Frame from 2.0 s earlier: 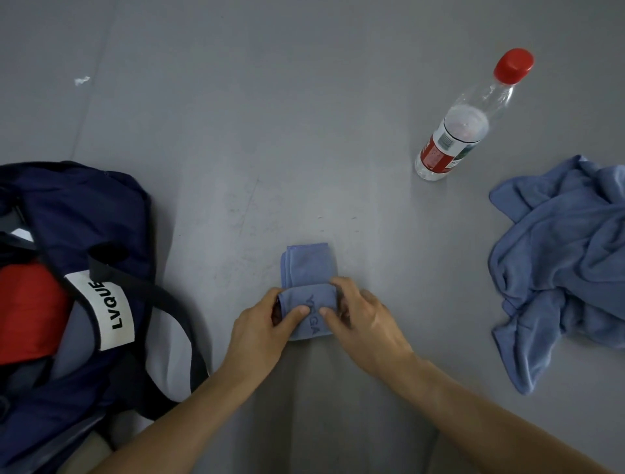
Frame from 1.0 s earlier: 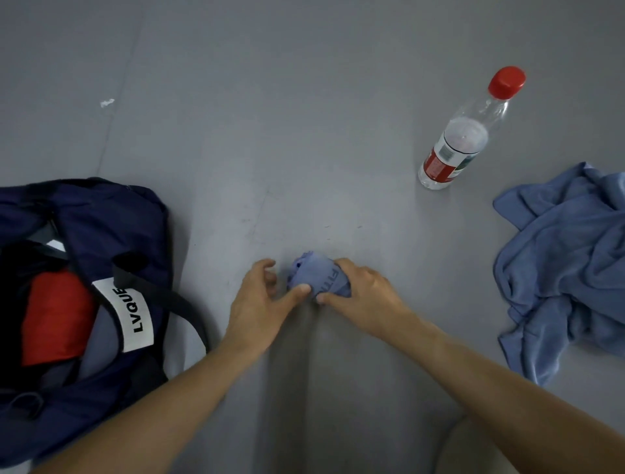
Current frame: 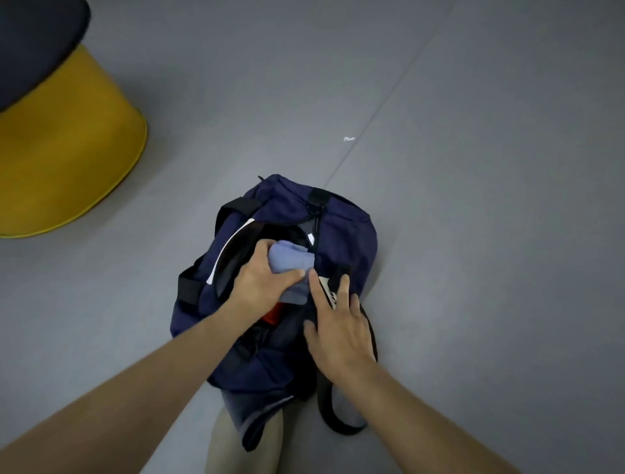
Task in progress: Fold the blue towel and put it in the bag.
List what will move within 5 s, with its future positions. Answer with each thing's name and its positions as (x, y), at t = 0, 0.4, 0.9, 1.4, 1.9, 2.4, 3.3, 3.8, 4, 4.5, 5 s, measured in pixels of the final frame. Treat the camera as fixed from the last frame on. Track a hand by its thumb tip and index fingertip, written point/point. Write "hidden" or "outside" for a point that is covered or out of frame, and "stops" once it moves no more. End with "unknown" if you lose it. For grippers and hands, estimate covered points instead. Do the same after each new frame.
blue towel: (291, 266) (307, 282) (324, 275) (318, 275) (315, 287) stops
left hand: (305, 271)/(286, 248) (313, 286)/(303, 266) (326, 271)/(312, 258) (319, 288)/(321, 272) (512, 369)/(514, 285) outside outside unknown
right hand: (306, 318)/(315, 265) (337, 327)/(345, 267) (335, 336)/(345, 270) (326, 329)/(341, 282) outside outside unknown

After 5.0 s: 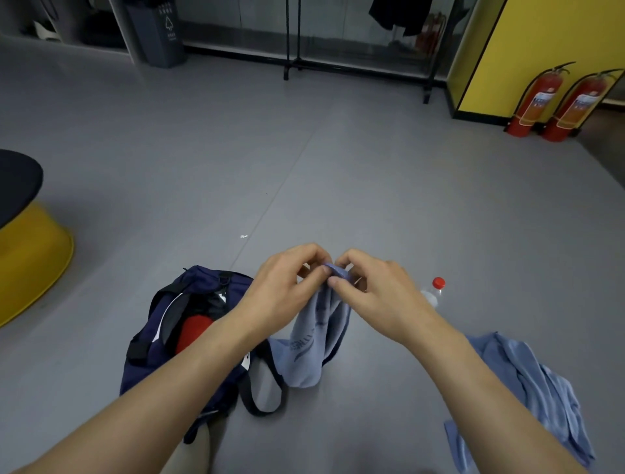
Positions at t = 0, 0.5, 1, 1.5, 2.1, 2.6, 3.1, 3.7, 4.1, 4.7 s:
blue towel: (314, 330) (324, 325) (326, 311) (348, 296) (392, 204) (362, 314) (340, 364) (341, 345) (341, 338) (341, 338)
left hand: (326, 265)/(331, 272) (329, 268)/(336, 272) (311, 268)/(313, 268) (286, 240)/(289, 244) (335, 151)/(344, 149) (306, 352)/(310, 346) (296, 445)/(289, 456) (325, 287)/(327, 280) (322, 274)/(325, 269) (315, 269)/(316, 270)
right hand: (333, 276)/(338, 275) (356, 279)/(354, 282) (395, 272)/(382, 268) (428, 250)/(451, 268) (490, 179)/(487, 193) (404, 368)/(405, 375) (383, 453)/outside (371, 294)/(374, 282) (375, 296)/(374, 283) (382, 283)/(377, 279)

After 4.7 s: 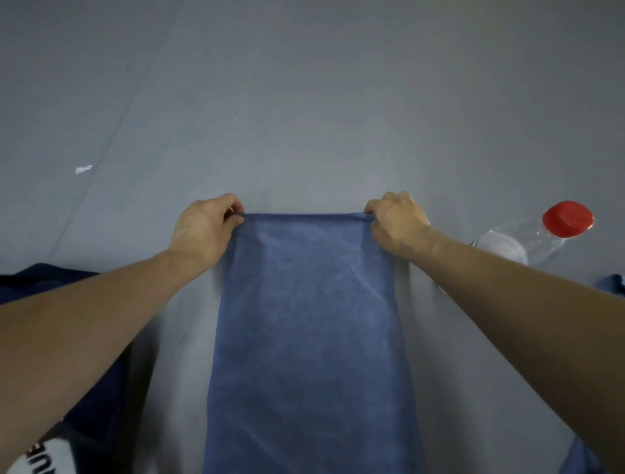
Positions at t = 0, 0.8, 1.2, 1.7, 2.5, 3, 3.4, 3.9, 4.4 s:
blue towel: (312, 347) outside outside outside outside (318, 455) outside outside outside
left hand: (237, 216)/(238, 217) outside outside (298, 471)/(284, 410) (262, 365)/(269, 335) (236, 334)/(228, 338) outside outside/(308, 434) (275, 429)/(289, 392)
right hand: (382, 218)/(371, 211) outside outside outside/(361, 417) (391, 375)/(383, 339) (423, 345)/(416, 341) outside outside/(330, 443) (403, 456)/(401, 409)

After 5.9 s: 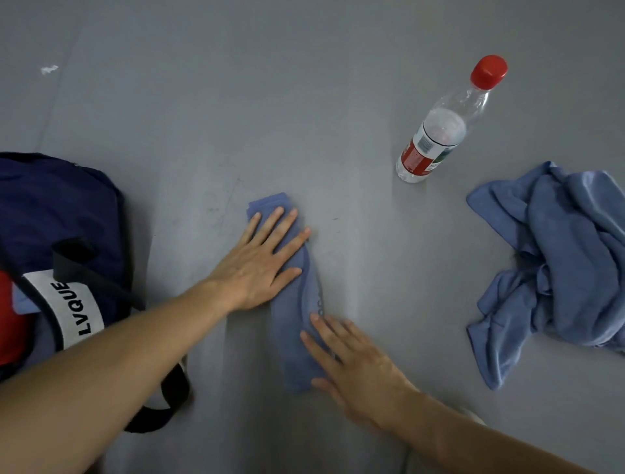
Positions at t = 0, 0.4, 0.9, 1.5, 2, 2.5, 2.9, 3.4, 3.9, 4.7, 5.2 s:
blue towel: (291, 293) (293, 292) (291, 259) (291, 255) (292, 269) (292, 274) (292, 272) (264, 234) outside (98, 327) (116, 318)
left hand: (297, 265)/(302, 227) (317, 278)/(313, 236) (296, 301)/(295, 274) (292, 303)/(290, 266) (288, 319)/(288, 284) (286, 276)/(278, 256) (288, 306)/(283, 252) (244, 233)/(251, 234) outside (65, 338)/(61, 302) (87, 323)/(55, 321)
right hand: (319, 376)/(310, 332) (330, 360)/(302, 345) (306, 296)/(323, 315) (306, 318)/(302, 272) (316, 318)/(308, 282) (306, 320)/(301, 269) (301, 302)/(300, 260) (254, 253)/(256, 214) outside (89, 342)/(18, 275) (100, 343)/(48, 277)

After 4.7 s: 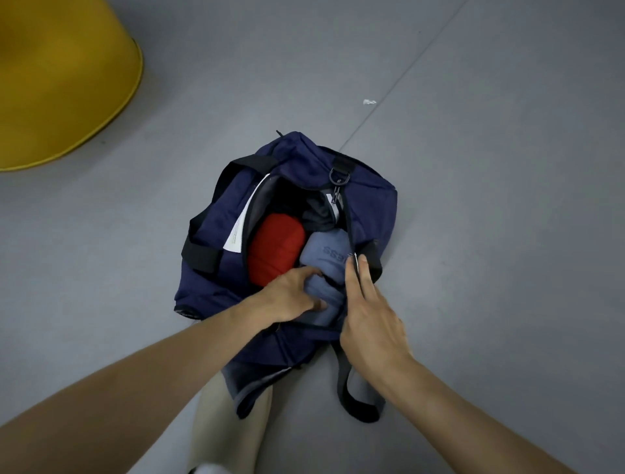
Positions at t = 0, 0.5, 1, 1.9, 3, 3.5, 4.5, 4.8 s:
blue towel: (321, 299) (331, 298) (334, 295) hidden hidden (332, 304) stops
left hand: (326, 302)/(326, 272) (339, 299)/(309, 280) (341, 287)/(317, 260) outside unknown
right hand: (354, 320)/(353, 253) (357, 325)/(363, 263) (350, 323)/(363, 268) outside unknown

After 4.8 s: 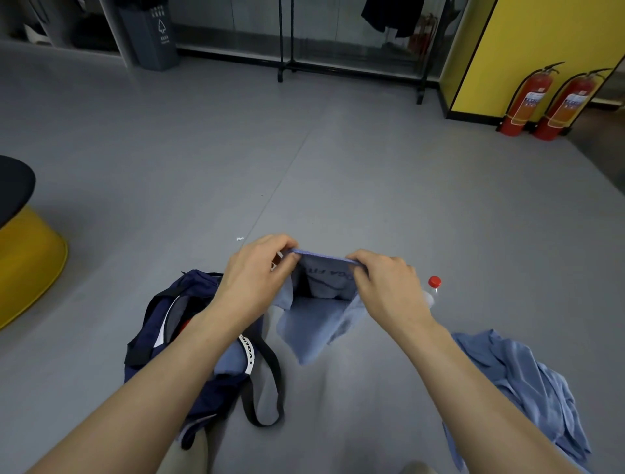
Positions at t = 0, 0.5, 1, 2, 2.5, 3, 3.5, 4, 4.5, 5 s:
blue towel: (318, 303) (321, 310) (334, 328) (386, 224) (348, 329) (343, 360) (342, 344) (342, 340) (343, 361) (340, 406)
left hand: (292, 252)/(295, 256) (280, 253)/(287, 254) (265, 286)/(267, 284) (309, 218)/(310, 216) (299, 408)/(305, 390) (311, 402)/(300, 401) (322, 285)/(325, 272) (317, 275)/(317, 275) (305, 284)/(308, 282) (272, 435)/(286, 435)
right hand: (364, 267)/(347, 263) (382, 264)/(369, 266) (426, 309)/(408, 313) (472, 228)/(459, 218) (396, 400)/(387, 392) (374, 404)/(370, 400) (374, 295)/(376, 284) (377, 291)/(377, 285) (390, 300)/(386, 290) (394, 473)/(389, 469)

